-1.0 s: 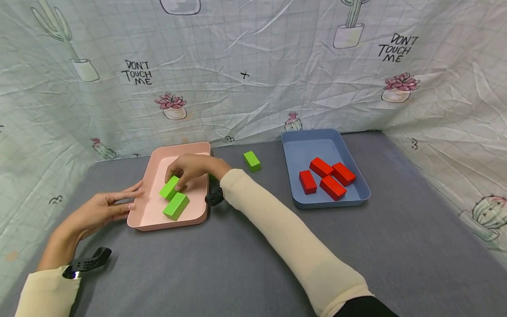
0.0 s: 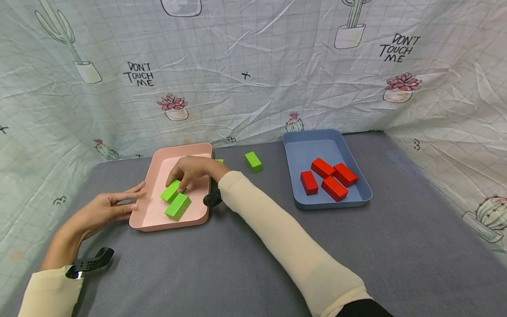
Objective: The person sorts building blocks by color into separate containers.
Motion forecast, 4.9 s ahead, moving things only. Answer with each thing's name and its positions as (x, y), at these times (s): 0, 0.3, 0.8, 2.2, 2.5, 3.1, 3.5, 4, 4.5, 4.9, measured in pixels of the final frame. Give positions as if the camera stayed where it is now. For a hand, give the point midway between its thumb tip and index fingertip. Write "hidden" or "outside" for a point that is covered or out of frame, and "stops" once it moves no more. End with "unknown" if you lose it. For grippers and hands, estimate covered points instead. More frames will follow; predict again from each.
green block: (219, 162) (219, 162) (219, 162) (221, 174) (224, 173) stops
right hand: (170, 189) (171, 185) (189, 171) (219, 174) (222, 173) (218, 173) stops

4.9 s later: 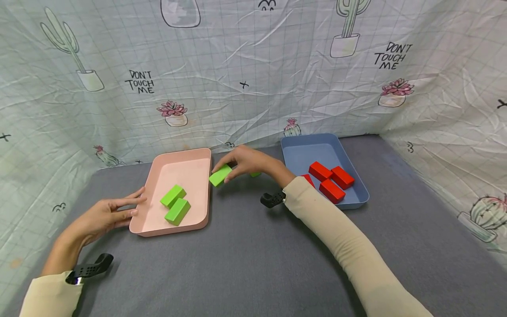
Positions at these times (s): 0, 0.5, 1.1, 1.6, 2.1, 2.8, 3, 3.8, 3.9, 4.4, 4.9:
green block: (220, 175) (217, 176) (211, 175) (206, 175) (197, 174) (190, 175) (189, 176) (187, 178) (187, 179) (185, 183) (185, 183)
right hand: (216, 178) (212, 179) (208, 179) (202, 177) (192, 176) (186, 178) (185, 178) (184, 179) (183, 179) (181, 184) (181, 183)

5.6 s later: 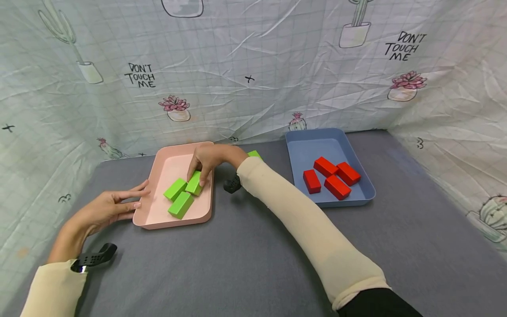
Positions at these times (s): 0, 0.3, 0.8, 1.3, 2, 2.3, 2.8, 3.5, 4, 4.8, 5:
right hand: (191, 183) (191, 184) (191, 182) (198, 174) (226, 162) (236, 163) (251, 162) stops

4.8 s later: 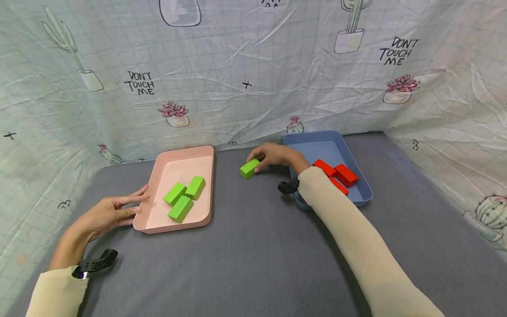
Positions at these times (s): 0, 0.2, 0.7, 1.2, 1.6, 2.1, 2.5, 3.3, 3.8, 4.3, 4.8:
green block: (250, 168) (250, 165) (250, 166) (246, 167) (246, 169) (246, 172) (247, 174) (243, 178) (238, 180) (234, 183) (229, 186)
right hand: (248, 167) (249, 165) (249, 166) (245, 167) (246, 169) (245, 171) (245, 173) (242, 177) (238, 179) (233, 181) (228, 183)

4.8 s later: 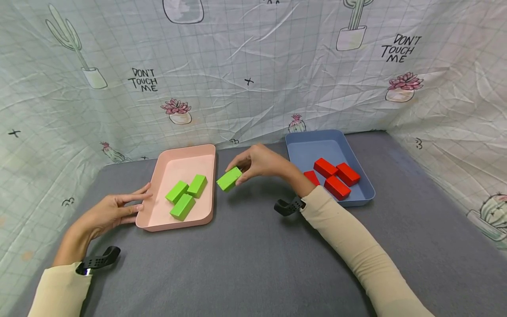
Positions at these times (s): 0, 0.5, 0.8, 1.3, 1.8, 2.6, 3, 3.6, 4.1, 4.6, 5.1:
green block: (230, 179) (223, 182) (220, 182) (214, 185) (208, 187) (202, 192) (201, 194) (196, 194) (193, 195) (198, 199) (197, 198)
right hand: (230, 180) (223, 183) (220, 183) (213, 184) (207, 186) (200, 191) (198, 193) (193, 193) stops

